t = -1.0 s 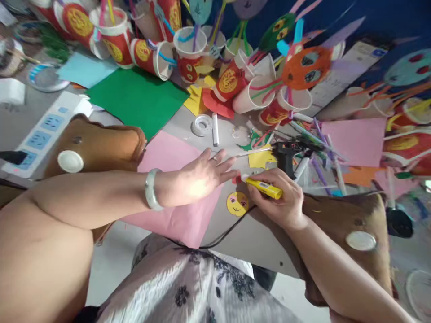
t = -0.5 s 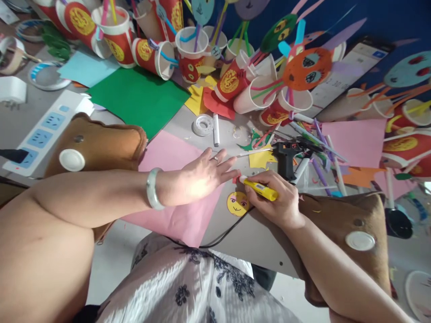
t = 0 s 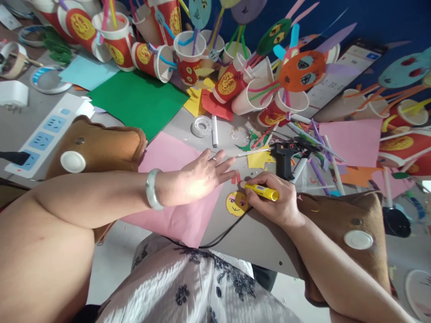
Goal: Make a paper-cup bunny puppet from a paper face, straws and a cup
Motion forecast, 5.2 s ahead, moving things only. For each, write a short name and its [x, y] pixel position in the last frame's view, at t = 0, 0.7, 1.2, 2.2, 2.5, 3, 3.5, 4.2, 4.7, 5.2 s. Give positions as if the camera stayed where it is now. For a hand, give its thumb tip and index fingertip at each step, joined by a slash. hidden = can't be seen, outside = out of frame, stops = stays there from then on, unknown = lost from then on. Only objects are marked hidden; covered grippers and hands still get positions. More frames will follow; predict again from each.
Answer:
yellow glue stick: [261, 190] [272, 187] [291, 183] [323, 175] stops
small red paper ear: [238, 178] [238, 178] [238, 178] [238, 178] [238, 178] [238, 178] [241, 178] [250, 181] [247, 179] hidden
left hand: [211, 178]/[238, 171] [213, 177]/[238, 171] [212, 174]/[236, 172] [220, 173]/[233, 172] [221, 174]/[233, 173] [223, 173]/[229, 172] [222, 168]/[226, 171] [239, 196]/[227, 191] [238, 199]/[230, 196] [239, 205]/[225, 196]
right hand: [247, 186]/[247, 185] [256, 182]/[256, 177] unknown

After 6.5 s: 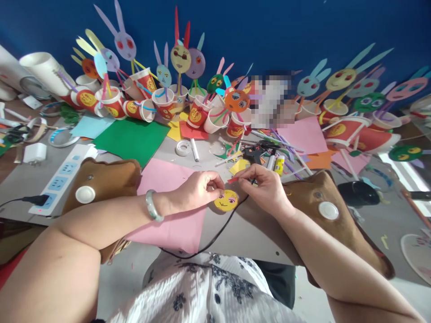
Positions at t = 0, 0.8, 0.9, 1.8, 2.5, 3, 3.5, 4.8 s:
yellow paper bunny face: [226, 200] [222, 201] [222, 200] [222, 202] [225, 198] [224, 197] [215, 163] [217, 179]
small red paper ear: [233, 180] [228, 187] [227, 188] [224, 191] [223, 184] [222, 183] [206, 150] [213, 162]
small red paper ear: [216, 181] [216, 181] [216, 181] [216, 181] [216, 181] [216, 181] [216, 181] [232, 168]
left hand: [223, 193]/[222, 191] [223, 195]/[223, 185] [224, 195]/[223, 187] [223, 196]/[220, 196] [225, 190]/[221, 188] [223, 189]/[220, 191] [210, 155]/[206, 161] [216, 169]/[214, 171]
right hand: [241, 180]/[239, 181] [234, 188]/[232, 191] [234, 189]/[232, 192] [227, 189]/[228, 190] [226, 187]/[228, 193] [224, 188]/[229, 193] [229, 177]/[228, 180] [230, 166]/[235, 168]

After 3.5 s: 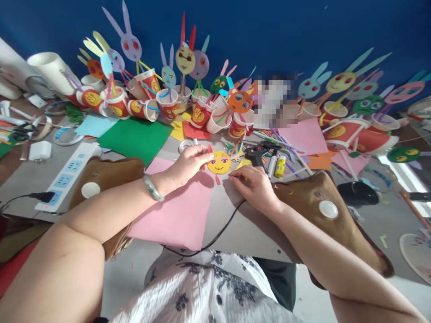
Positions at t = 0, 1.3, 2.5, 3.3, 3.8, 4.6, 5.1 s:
yellow paper bunny face: [219, 162] [221, 177] [223, 187] stops
small red paper ear: [209, 149] [217, 161] [220, 172] stops
small red paper ear: [218, 179] [234, 167] [233, 174] [232, 176] stops
left hand: [214, 155]/[209, 160] [219, 168]/[218, 170] [223, 178]/[219, 178] stops
right hand: [231, 177]/[230, 179] [233, 165]/[238, 167] [231, 173]/[236, 169] [229, 178]/[236, 171] [228, 178]/[235, 170] [229, 175]/[230, 175] [227, 179]/[228, 176]

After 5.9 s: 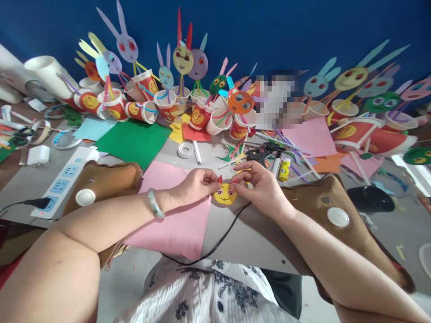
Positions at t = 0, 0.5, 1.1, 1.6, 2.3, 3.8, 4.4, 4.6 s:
small red paper ear: [231, 180] [232, 178] [232, 177] [238, 178] [233, 188] [227, 188] stops
left hand: [222, 186]/[219, 187] [222, 183]/[219, 185] [225, 190]/[222, 188] [228, 191]/[225, 190] [224, 198]/[229, 199] [226, 199]/[221, 198] [226, 201]/[222, 202] [224, 200]/[222, 202]
right hand: [229, 185]/[234, 171] [233, 175]/[231, 174] [234, 176]/[235, 173] [241, 181]/[241, 186] [235, 189]/[233, 194] [230, 192]/[230, 189] [231, 195]/[236, 196] [233, 192]/[234, 187]

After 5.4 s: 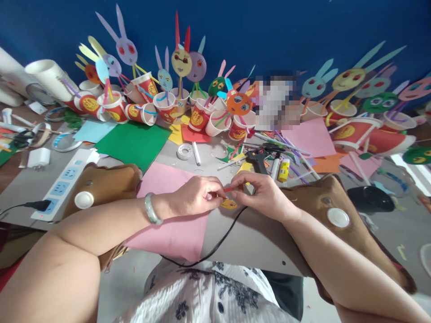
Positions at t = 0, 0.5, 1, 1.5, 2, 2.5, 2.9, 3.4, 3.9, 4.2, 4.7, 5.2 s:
yellow paper bunny face: [229, 203] [230, 202] [228, 198] [225, 197] [224, 199] [224, 197] [223, 197] [223, 193] [222, 194] [222, 194] [220, 196] [216, 208]
small red paper ear: hidden hidden [224, 187] [221, 185] [221, 186] [220, 181] [220, 181] [219, 178] [218, 179] [218, 179] [217, 182] [220, 195]
small red paper ear: [228, 189] [225, 187] [234, 182] [233, 187] [233, 187] [234, 184] [234, 183] [233, 181] [233, 181] [232, 181] [229, 181] [225, 188]
left hand: [221, 197]/[224, 201] [223, 197]/[224, 198] [222, 193]/[223, 193] [222, 192]/[219, 191] [220, 193]/[218, 191] [221, 188]/[218, 190] [220, 187]/[218, 190] [218, 184]/[218, 186] [219, 185]/[219, 187] [219, 185]/[217, 186] [217, 187]/[217, 186] [215, 197]/[218, 198]
right hand: [231, 190]/[232, 190] [227, 190]/[229, 190] [234, 181]/[238, 184] [233, 187]/[238, 189] [228, 194]/[234, 191] [229, 188]/[236, 186] [227, 190]/[236, 184] [226, 189]/[234, 182] [225, 189]/[233, 183] [226, 183]/[232, 181] [227, 185]/[226, 180] [226, 185]/[227, 189]

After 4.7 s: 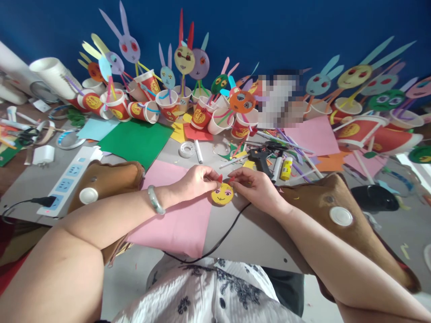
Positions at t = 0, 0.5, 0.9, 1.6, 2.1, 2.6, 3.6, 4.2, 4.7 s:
yellow glue stick: [287, 168] [287, 168] [287, 168] [287, 168] [287, 168] [287, 168] [287, 168] [290, 166] [258, 163]
yellow paper bunny face: [222, 194] [218, 206] [217, 206] [226, 204] stops
small red paper ear: [220, 179] [222, 192] hidden hidden hidden hidden hidden hidden [222, 173]
left hand: [219, 185]/[219, 184] [218, 195]/[221, 196] [217, 195]/[220, 198] [219, 196]/[220, 197] [222, 199]/[220, 200] [220, 198]/[219, 201] [223, 200]/[220, 204] [223, 202]/[222, 205] [227, 178]/[222, 184]
right hand: [230, 183]/[228, 178] [229, 183]/[229, 187] [230, 185]/[229, 186] [233, 185]/[230, 179] [233, 185]/[230, 180] [231, 183]/[230, 178] [295, 164]/[293, 163] [287, 164]/[297, 158] [272, 163]/[262, 158]

